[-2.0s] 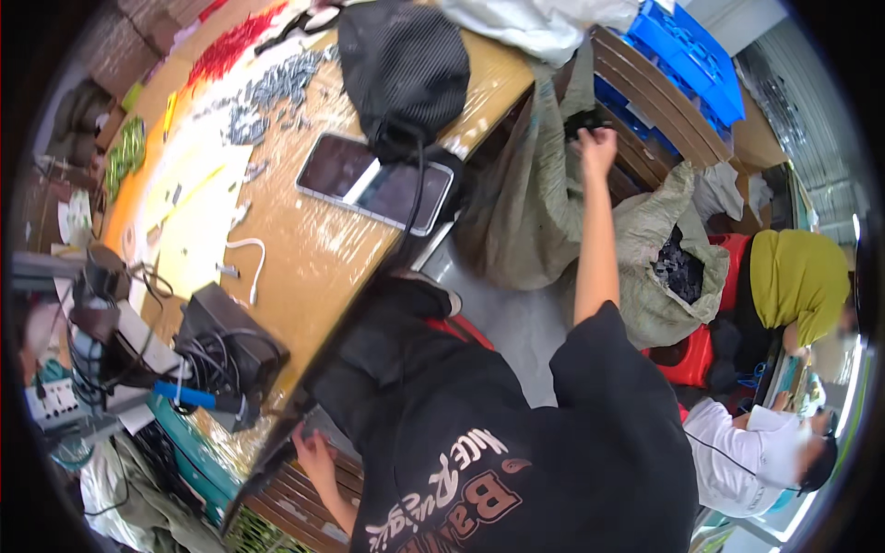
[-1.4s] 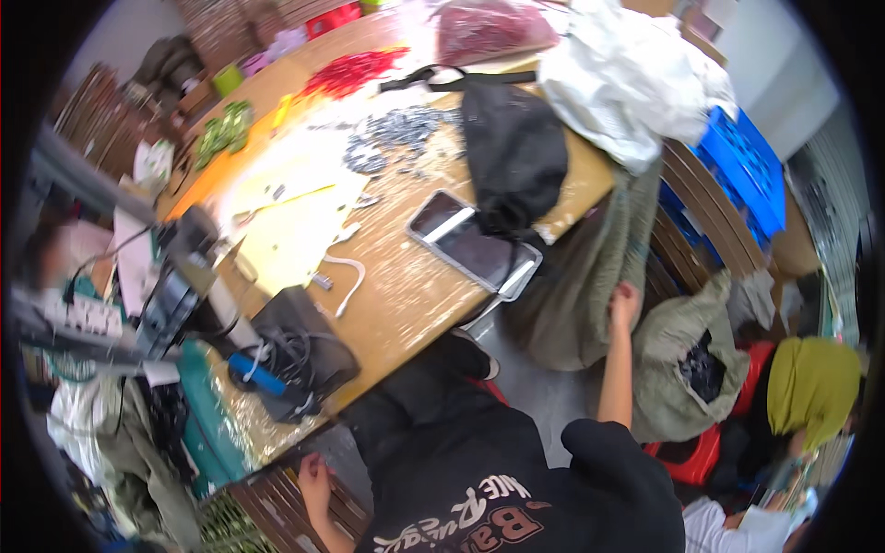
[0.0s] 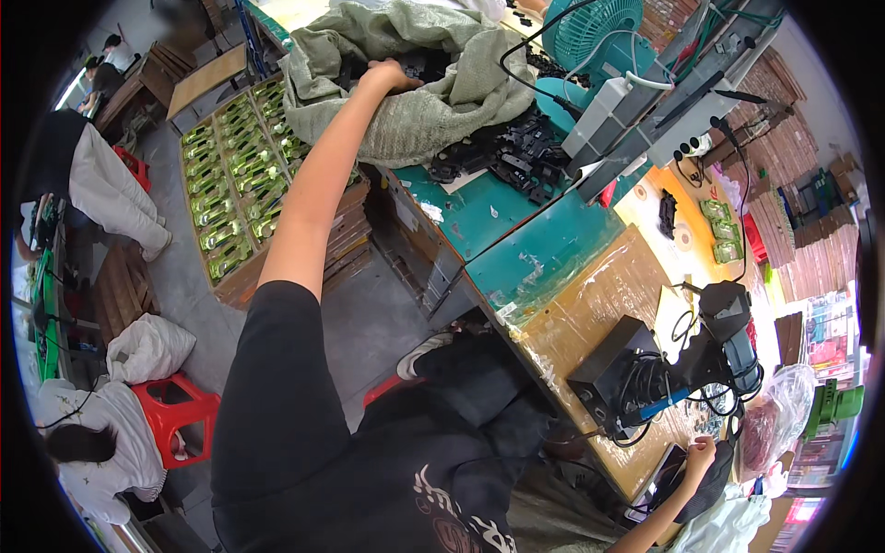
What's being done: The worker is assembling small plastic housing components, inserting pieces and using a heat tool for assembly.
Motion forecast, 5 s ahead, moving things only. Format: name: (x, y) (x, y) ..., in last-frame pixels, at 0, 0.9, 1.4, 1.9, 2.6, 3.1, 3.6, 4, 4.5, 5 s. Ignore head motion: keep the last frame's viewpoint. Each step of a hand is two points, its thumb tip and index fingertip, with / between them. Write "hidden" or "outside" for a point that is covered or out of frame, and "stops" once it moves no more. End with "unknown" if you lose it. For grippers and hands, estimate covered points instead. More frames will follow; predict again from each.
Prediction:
black plastic chassis: hidden hidden hidden (407, 299) (507, 496) (500, 501) stops
small silver metal clip: hidden hidden hidden (649, 482) (548, 494) (541, 497) stops
left hand: (421, 85)/(386, 63) (381, 33)/(372, 36) unknown
right hand: (695, 446)/(697, 443) (691, 442)/(694, 440) (707, 437)/(709, 436) (644, 489)/(652, 483) (544, 499)/(556, 496) (540, 501)/(551, 496) (542, 502)/(551, 501) (542, 498)/(550, 496) stops

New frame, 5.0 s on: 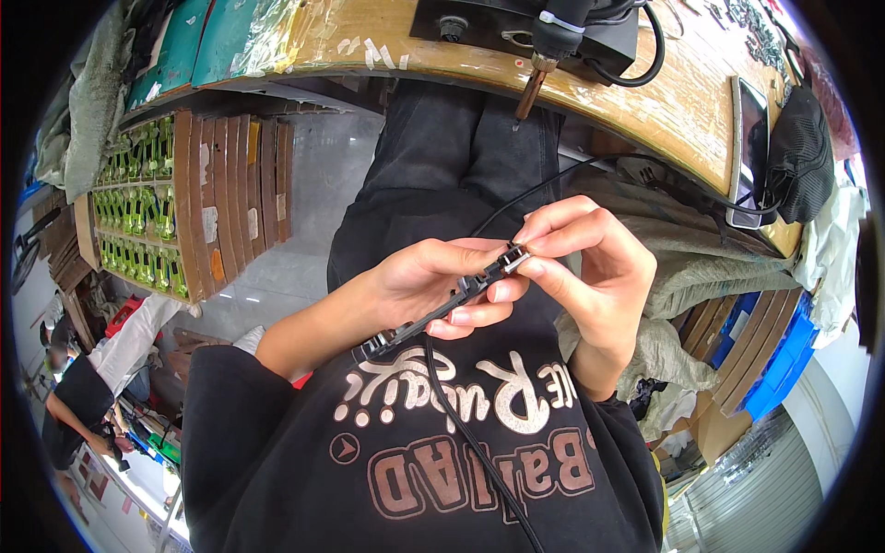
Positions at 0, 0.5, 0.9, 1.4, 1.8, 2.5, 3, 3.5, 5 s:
black plastic chassis: (442, 306) (445, 305) (446, 307) (446, 311) (441, 318) (439, 310) (475, 256) (478, 214) (487, 210)
small silver metal clip: (517, 260) (518, 259) (521, 263) (520, 262) (516, 273) (517, 215) (516, 186) (507, 138) (516, 129)
left hand: (492, 241)/(522, 268) (496, 238)/(519, 268) (499, 241)/(514, 276) (498, 244)/(514, 280) (497, 253)/(518, 290) (489, 280)/(524, 276) (502, 209)/(503, 189) (496, 164)/(492, 141) (505, 157)/(498, 130)
right hand: (525, 262)/(540, 250) (526, 259)/(541, 247) (527, 263)/(541, 248) (523, 263)/(541, 248) (522, 280)/(538, 262) (524, 288)/(532, 257) (519, 201)/(526, 180) (518, 218)/(515, 180) (521, 213)/(520, 181)

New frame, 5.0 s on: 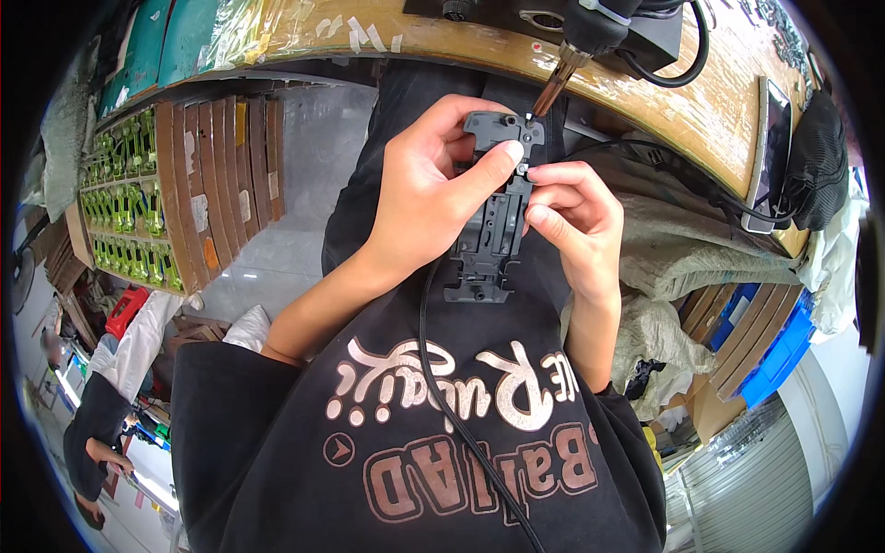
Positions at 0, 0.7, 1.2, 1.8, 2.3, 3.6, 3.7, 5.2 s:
black plastic chassis: (494, 210) (492, 198) (493, 202) (513, 199) (735, 310) hidden hidden hidden
left hand: (515, 153)/(508, 120) (514, 138)/(505, 107) (518, 138)/(510, 107) (528, 180)/(516, 133) (251, 107)/(250, 89) unknown

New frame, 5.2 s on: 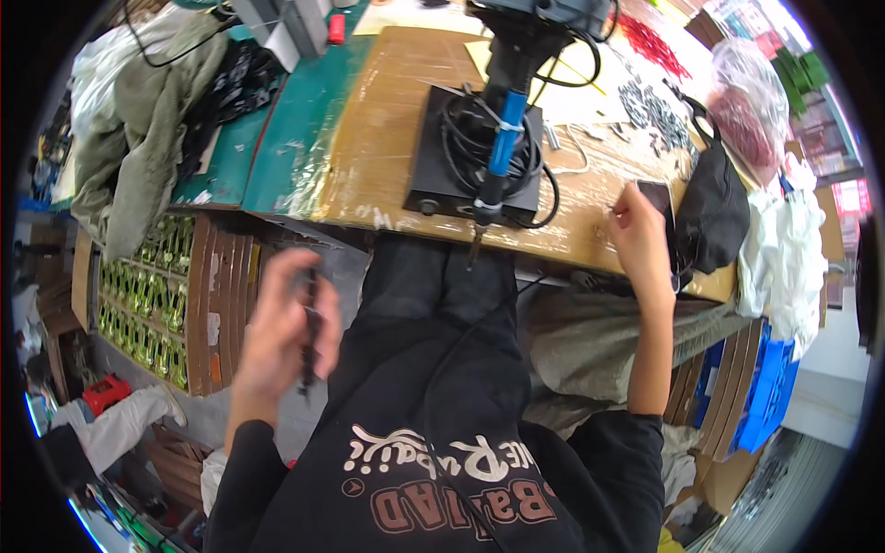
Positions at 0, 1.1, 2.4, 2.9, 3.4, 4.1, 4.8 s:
black plastic chassis: (307, 329) (458, 353) (447, 340) (456, 355) (428, 369) (446, 334) (451, 331)
small silver metal clip: (613, 212) (616, 232) (519, 317) (526, 339) hidden hidden hidden
left hand: (296, 314)/(309, 249) (454, 317)/(479, 317) (462, 357)/(426, 335) (473, 369)/(474, 328) (456, 334)/(480, 381) (462, 313)/(462, 301) (467, 312)/(468, 295)
right hand: (617, 215)/(626, 213) (609, 214)/(610, 208) (517, 325)/(536, 312) (525, 342)/(543, 331) (504, 375)/(518, 367) (471, 328)/(468, 295) (474, 323)/(476, 292)

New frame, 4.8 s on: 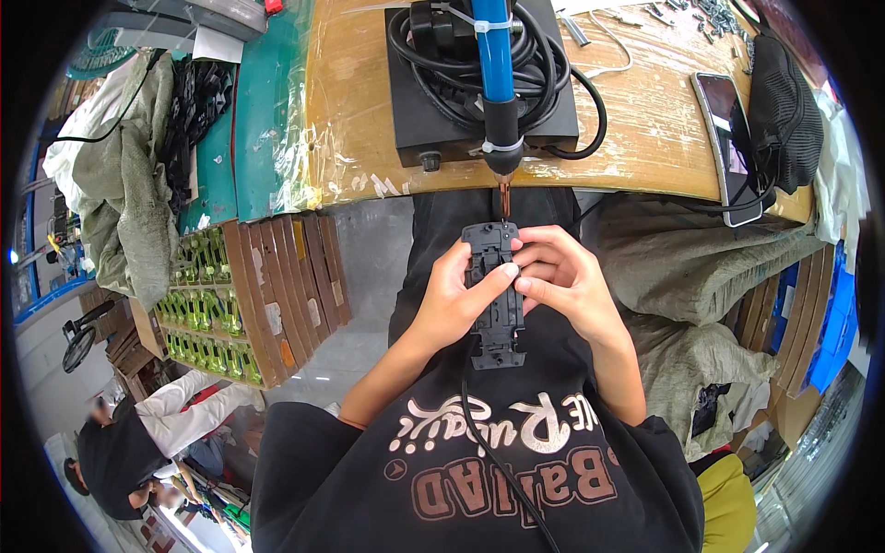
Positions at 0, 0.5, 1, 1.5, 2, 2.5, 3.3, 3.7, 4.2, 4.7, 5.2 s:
black plastic chassis: (495, 294) (497, 293) (493, 285) (493, 284) (610, 285) (771, 239) hidden hidden hidden hidden hidden
left hand: (511, 268)/(510, 245) (512, 267)/(512, 244) (507, 259)/(507, 238) (510, 260)/(509, 237) (494, 293)/(490, 268) (342, 230)/(344, 224) (242, 248)/(247, 238) (221, 259)/(223, 246) (147, 243)/(142, 232) (175, 216)/(155, 198) (139, 189)/(132, 192)
right hand: (520, 282)/(519, 241) (523, 282)/(519, 240) (521, 270)/(517, 232) (523, 274)/(518, 230) (627, 302)/(629, 287) (766, 234)/(766, 238) (829, 234)/(837, 241) (824, 171)/(828, 158) (713, 51)/(719, 56) (750, 69)/(750, 66) (778, 119)/(777, 114)

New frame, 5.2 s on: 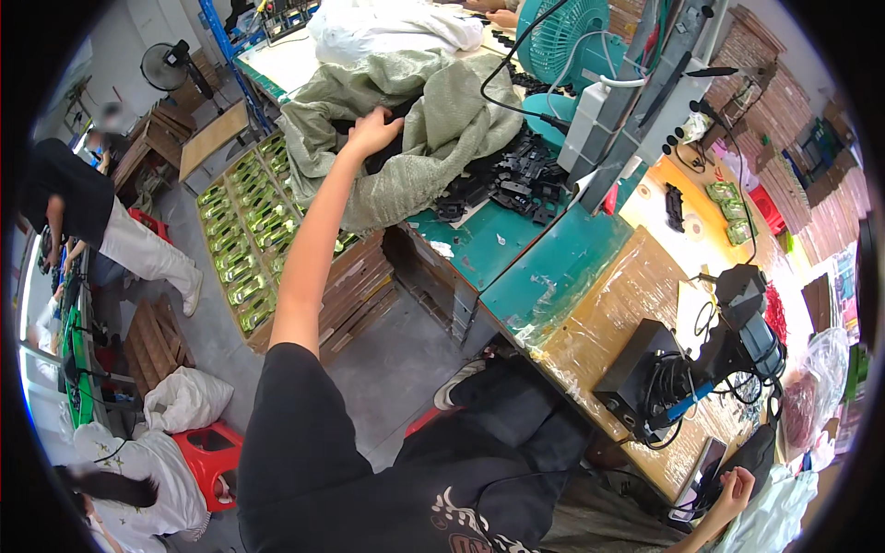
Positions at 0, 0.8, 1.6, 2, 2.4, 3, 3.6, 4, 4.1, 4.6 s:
black plastic chassis: hidden (368, 115) (551, 474) (563, 480) (557, 488) (540, 495) (512, 496) (523, 485) (527, 485) (558, 470)
small silver metal clip: hidden (686, 519) (598, 500) (586, 482) (569, 491) (548, 497) (551, 496) (568, 476) (573, 470) (594, 443)
left hand: (397, 122)/(386, 112) (328, 118)/(337, 124) (549, 473)/(554, 459) (561, 490)/(572, 475) (548, 498)/(558, 485) (530, 502)/(535, 490) (531, 494)/(537, 486) (546, 481)/(553, 489) (553, 481)/(561, 480) (576, 467)/(583, 450)
right hand: (736, 472)/(738, 470) (697, 521)/(700, 521) (596, 507)/(608, 503) (586, 488)/(597, 485) (569, 498)/(580, 492) (551, 502)/(558, 499) (555, 500)/(559, 493) (567, 484)/(571, 477) (571, 481)/(576, 473) (567, 484)/(578, 466)

